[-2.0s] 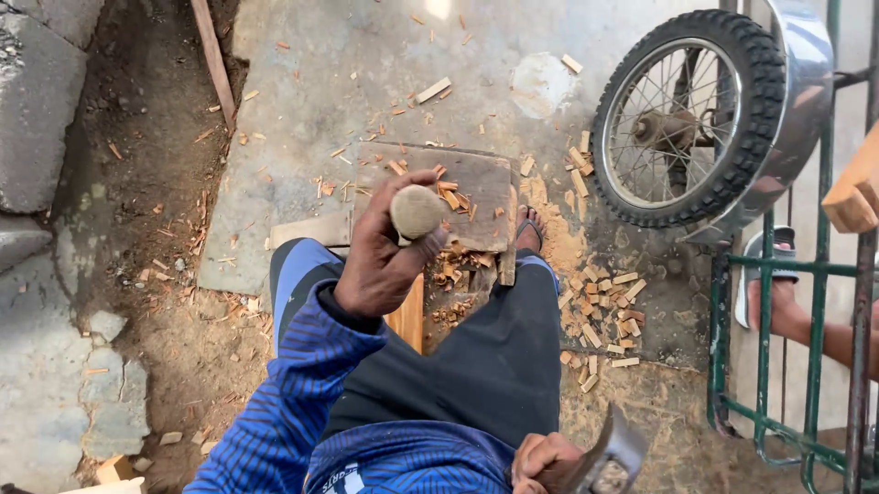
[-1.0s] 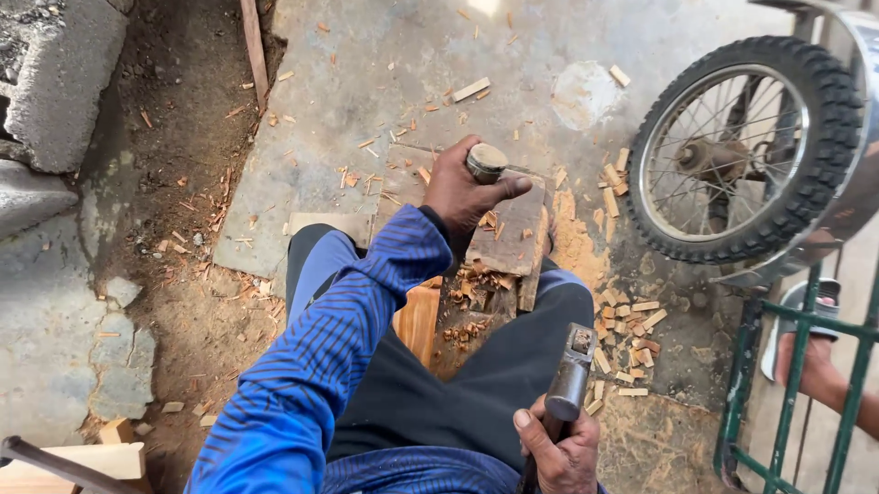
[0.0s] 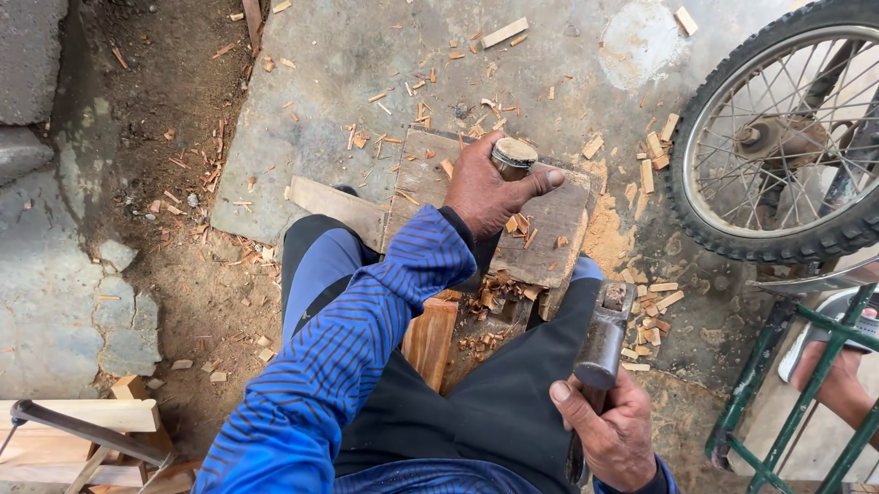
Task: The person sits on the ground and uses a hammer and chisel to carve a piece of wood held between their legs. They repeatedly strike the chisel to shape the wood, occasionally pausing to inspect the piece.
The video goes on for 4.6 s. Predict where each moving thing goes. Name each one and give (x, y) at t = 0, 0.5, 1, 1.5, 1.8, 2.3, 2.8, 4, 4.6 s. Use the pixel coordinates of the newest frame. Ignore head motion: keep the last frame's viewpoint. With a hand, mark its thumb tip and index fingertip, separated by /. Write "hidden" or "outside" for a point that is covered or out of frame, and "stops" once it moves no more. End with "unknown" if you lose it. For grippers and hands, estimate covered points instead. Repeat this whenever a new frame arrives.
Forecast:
wood-handled chisel: (510, 165) (534, 181) (531, 192) (534, 186) (535, 184) (538, 184) (523, 178) (522, 232) (514, 243)
claw hammer: (595, 373) (673, 220) (585, 205) (641, 191) (611, 193) (613, 192) (578, 213) (618, 311) (598, 343)
left hand: (558, 179)/(539, 157) (560, 197)/(542, 174) (554, 201)/(543, 175) (552, 212)/(538, 184) (549, 213)/(536, 187) (548, 210)/(539, 185) (545, 211)/(532, 181) (553, 252)/(531, 227) (548, 261)/(528, 239)
right hand: (561, 389)/(572, 388) (614, 269)/(635, 268) (600, 251)/(617, 249) (597, 265)/(610, 256) (602, 270)/(616, 262) (601, 268)/(616, 264) (589, 278)/(597, 262) (580, 354)/(599, 355) (564, 385)/(584, 385)

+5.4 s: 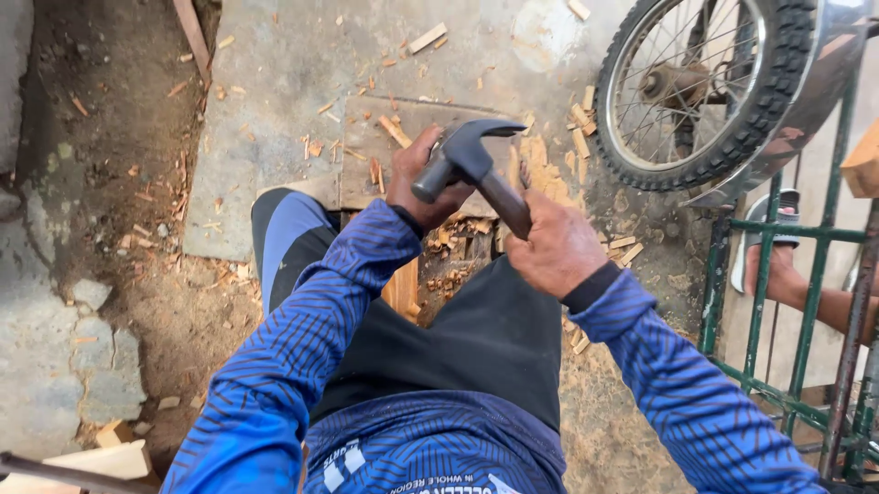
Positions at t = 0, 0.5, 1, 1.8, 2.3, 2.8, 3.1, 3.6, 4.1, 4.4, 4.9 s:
wood-handled chisel: (438, 154) (435, 153) (434, 156) (434, 164) (434, 154) (426, 204) (419, 179) (439, 155) (431, 143) stops
claw hammer: (493, 188) (498, 183) (492, 194) (485, 201) (485, 205) (511, 267) (524, 271) (517, 250) (472, 142) (471, 136) (467, 135)
left hand: (473, 175)/(455, 148) (468, 186)/(453, 150) (466, 187)/(449, 152) (469, 191)/(458, 150) (461, 192)/(449, 151) (456, 220)/(444, 192) (466, 197)/(436, 182) (479, 172)/(455, 158) (466, 151)/(460, 120) (459, 144)/(450, 123) (456, 145)/(448, 118)
right hand: (519, 232)/(529, 212) (513, 240)/(524, 222) (513, 248)/(522, 227) (502, 254)/(516, 234) (503, 258)/(521, 235) (490, 309)/(506, 307) (510, 302)/(515, 303) (517, 272)/(510, 286) (477, 155)/(501, 186) (479, 139)/(500, 176) (479, 130)/(504, 172)

